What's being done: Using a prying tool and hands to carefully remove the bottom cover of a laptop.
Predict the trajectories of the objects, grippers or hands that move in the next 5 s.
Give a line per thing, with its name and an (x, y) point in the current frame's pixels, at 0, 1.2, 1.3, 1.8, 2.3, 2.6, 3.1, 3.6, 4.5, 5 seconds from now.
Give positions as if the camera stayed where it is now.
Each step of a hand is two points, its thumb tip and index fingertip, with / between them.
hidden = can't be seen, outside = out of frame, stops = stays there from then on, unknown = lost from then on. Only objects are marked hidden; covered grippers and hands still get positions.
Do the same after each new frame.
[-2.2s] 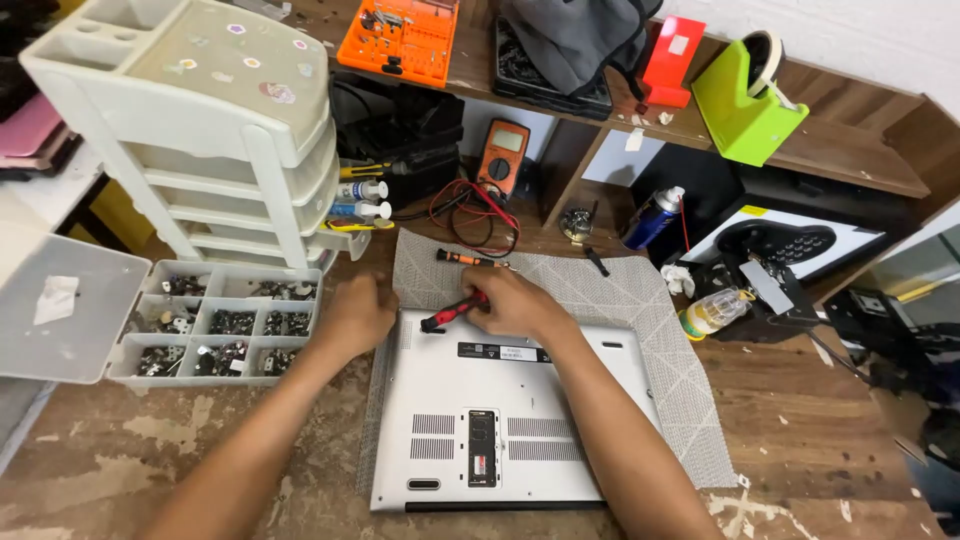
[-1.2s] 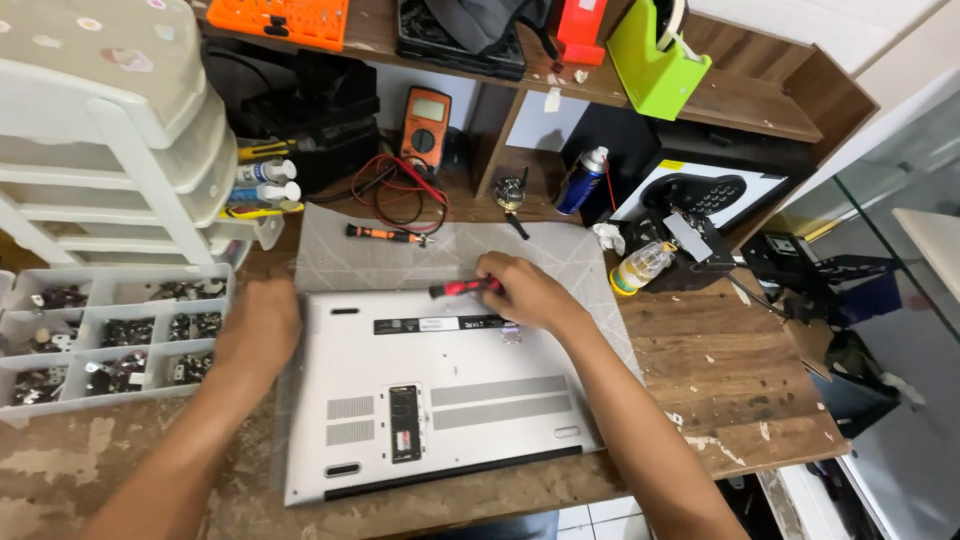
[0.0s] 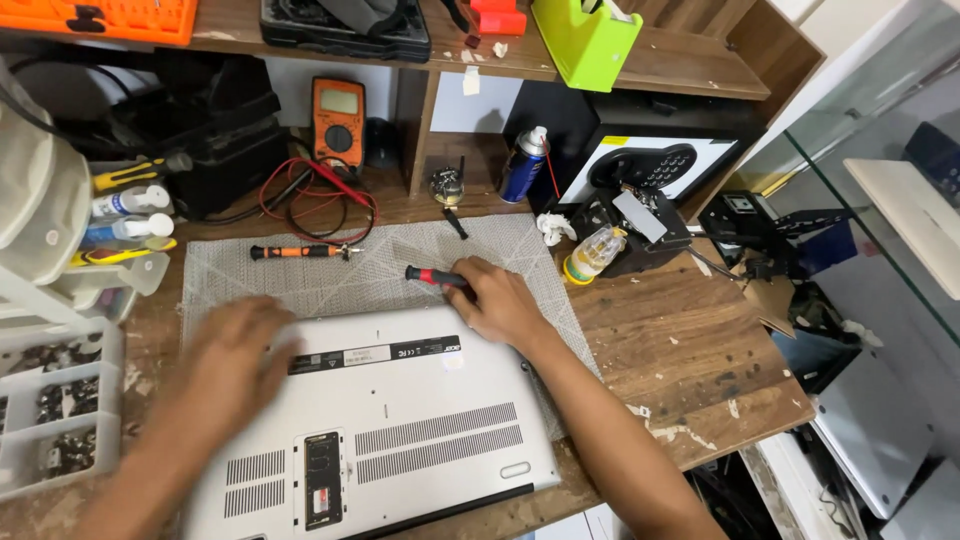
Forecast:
red and black screwdriver: (446, 279) (490, 253) (490, 253) (451, 238) (437, 223) (430, 221) stops
flat black prying tool: (454, 224) (454, 224) (454, 224) (454, 224) hidden hidden hidden (471, 207) (471, 204) hidden
left hand: (295, 349)/(294, 322) (462, 335)/(434, 284) (464, 335)/(434, 283) (464, 324)/(433, 284) (453, 318)/(433, 281) (450, 316)/(435, 278) (446, 314)/(434, 279) (446, 315)/(435, 278) (452, 273)/(433, 228) (444, 271)/(426, 231)
right hand: (452, 289)/(455, 287) (493, 270)/(499, 263) (494, 269)/(499, 263) (459, 254)/(461, 243) (446, 240)/(445, 222) (442, 237)/(439, 222) (440, 228)/(442, 217) (475, 220)/(471, 200) (492, 214)/(491, 211) (473, 208)/(471, 201)

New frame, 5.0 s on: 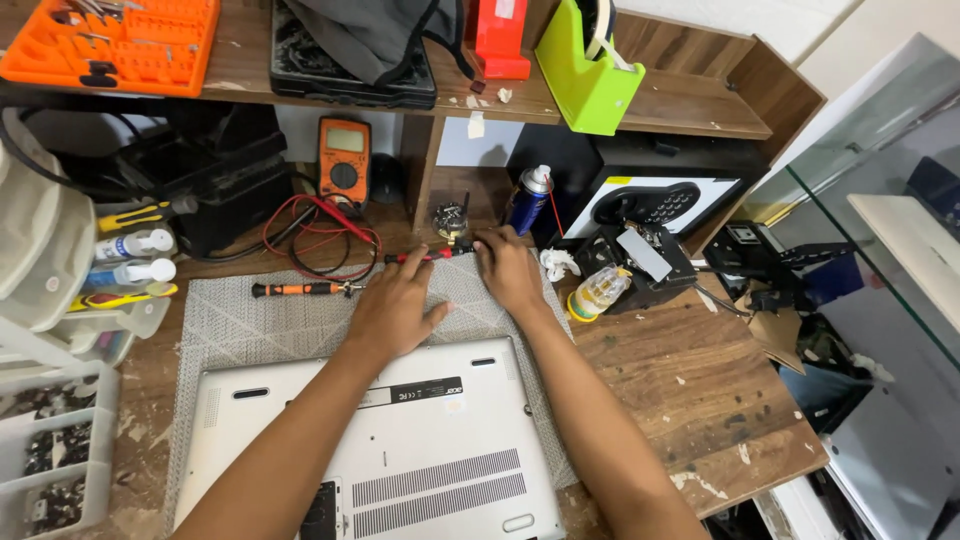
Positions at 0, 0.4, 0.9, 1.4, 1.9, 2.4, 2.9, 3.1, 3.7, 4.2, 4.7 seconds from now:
silver laptop: (369, 456) (369, 456) (369, 456) (369, 456) (373, 472) (375, 464) (372, 452) (376, 437) (383, 410) (387, 406) (389, 402)
left hand: (445, 309)/(428, 267) (445, 306)/(425, 266) (444, 307)/(425, 265) (441, 306)/(431, 267) (307, 402)/(295, 353) (262, 395)/(245, 363) (268, 380)/(245, 357) (269, 364)/(240, 345) (269, 355)/(203, 340) (259, 367)/(200, 356) (253, 361)/(204, 355)
right hand: (476, 244)/(474, 236) (478, 252)/(481, 247) (493, 253)/(490, 244) (521, 294)/(528, 278) (496, 396)/(503, 339) (487, 373)/(497, 346) (475, 360)/(476, 328) (473, 344)/(476, 319) (476, 310)/(498, 303) stops

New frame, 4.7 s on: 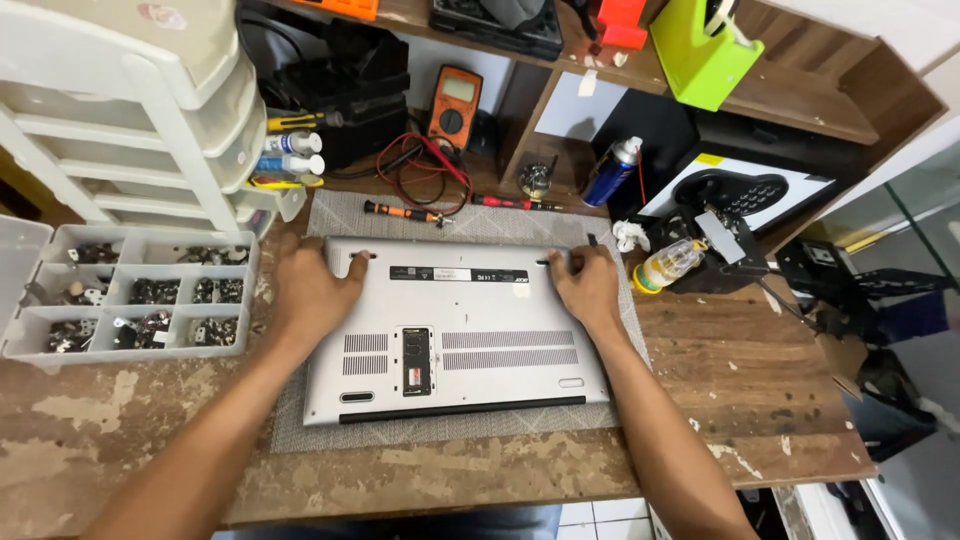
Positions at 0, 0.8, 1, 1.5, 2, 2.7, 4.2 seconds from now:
silver laptop: (456, 327) (456, 334) (457, 333) (463, 324) (466, 315) (488, 345) (488, 357)
left hand: (360, 259)/(320, 248) (370, 269)/(322, 249) (369, 267)/(318, 243) (349, 241)/(330, 224) (280, 219)/(330, 234) (323, 243)/(349, 255) (370, 248)/(366, 251)
right hand: (553, 252)/(571, 256) (570, 255)/(572, 255) (570, 252)/(574, 255) (576, 234)/(591, 253) (615, 233)/(624, 245) (718, 339)/(715, 312) (767, 405)/(748, 367)

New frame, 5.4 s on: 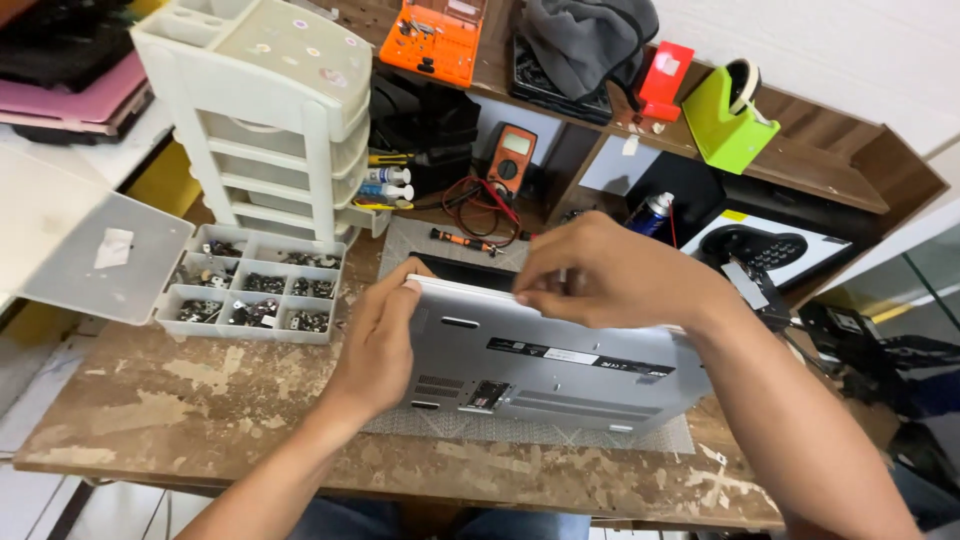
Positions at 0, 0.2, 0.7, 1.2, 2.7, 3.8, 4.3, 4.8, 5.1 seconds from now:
silver laptop: (543, 360) (542, 360) (536, 362) (542, 365) (561, 360) (536, 356) (530, 357) (527, 361) (576, 352)
left hand: (412, 288)/(446, 316) (415, 296)/(445, 321) (419, 282)/(437, 261) (427, 271)/(458, 269) (416, 280)/(407, 285) (365, 274)/(359, 282) unknown
right hand: (524, 299)/(516, 303) (486, 292)/(482, 304) (431, 280)/(436, 290) (437, 277)/(444, 283) (617, 313)/(621, 317) (772, 324)/(795, 328) (765, 335)/(776, 343) (785, 343)/(776, 342) (776, 368)/(763, 361)

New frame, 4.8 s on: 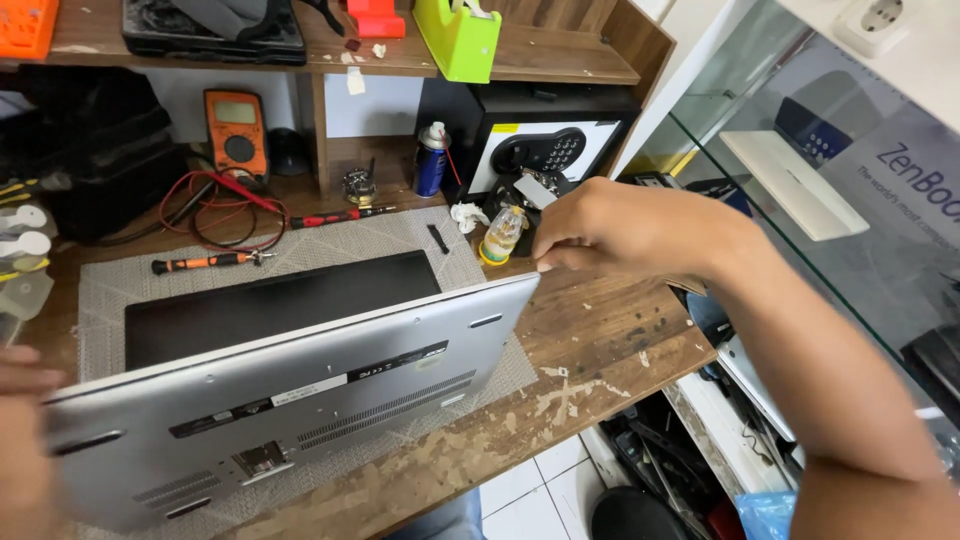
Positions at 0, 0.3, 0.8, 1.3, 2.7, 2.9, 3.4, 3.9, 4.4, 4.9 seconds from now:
silver laptop: (297, 393) (300, 391) (339, 377) (349, 373) (329, 379) (326, 381) (306, 393) (300, 396) (322, 370) (321, 378)
left hand: (62, 412)/(47, 449) (380, 384)/(392, 336) (522, 313)/(504, 285) (551, 287)/(508, 271) (548, 296)/(515, 271) (552, 295)/(516, 270) (544, 288)/(514, 288) (540, 291)/(516, 284) (505, 312)/(512, 268) (504, 314)/(514, 276)
right hand: (542, 270)/(538, 270) (544, 299)/(533, 294) (539, 282)/(529, 283) (544, 280)/(538, 279) (548, 275)/(542, 279) (545, 274)/(535, 284) (562, 277)/(554, 281) (562, 275)/(559, 281) (529, 301)/(537, 295) (511, 330)/(521, 332)

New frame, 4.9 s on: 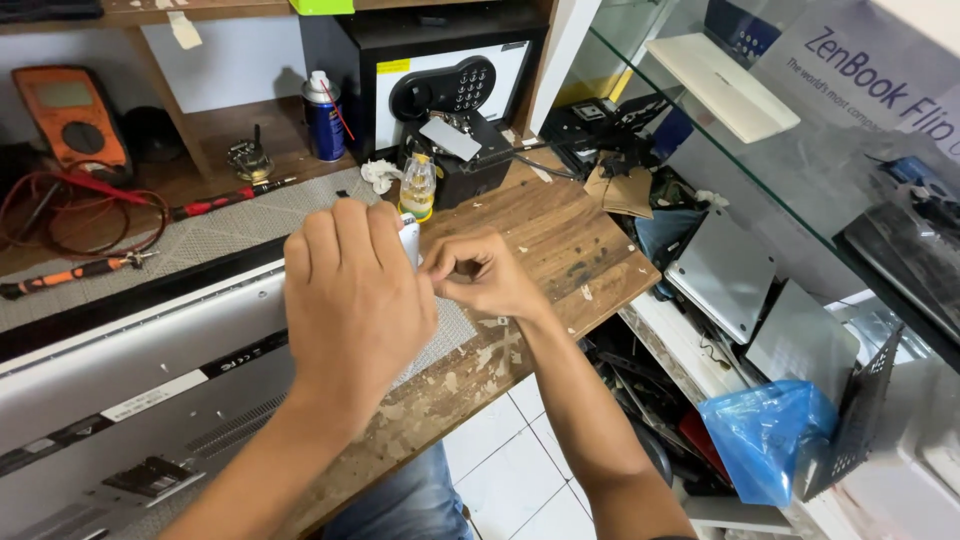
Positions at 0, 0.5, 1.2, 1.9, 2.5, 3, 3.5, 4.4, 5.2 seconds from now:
silver laptop: (173, 382) (163, 398) (160, 402) (152, 406) (68, 454) (27, 493) (13, 515) outside outside
left hand: (382, 273)/(380, 228) (401, 271)/(382, 233) (409, 249)/(383, 226) (404, 248)/(389, 210) (260, 344)/(204, 305) outside outside outside outside
right hand: (419, 288)/(429, 288) (417, 311)/(439, 314) (420, 338)/(422, 342) (422, 356)/(421, 355) (446, 274)/(451, 275) outside outside outside outside

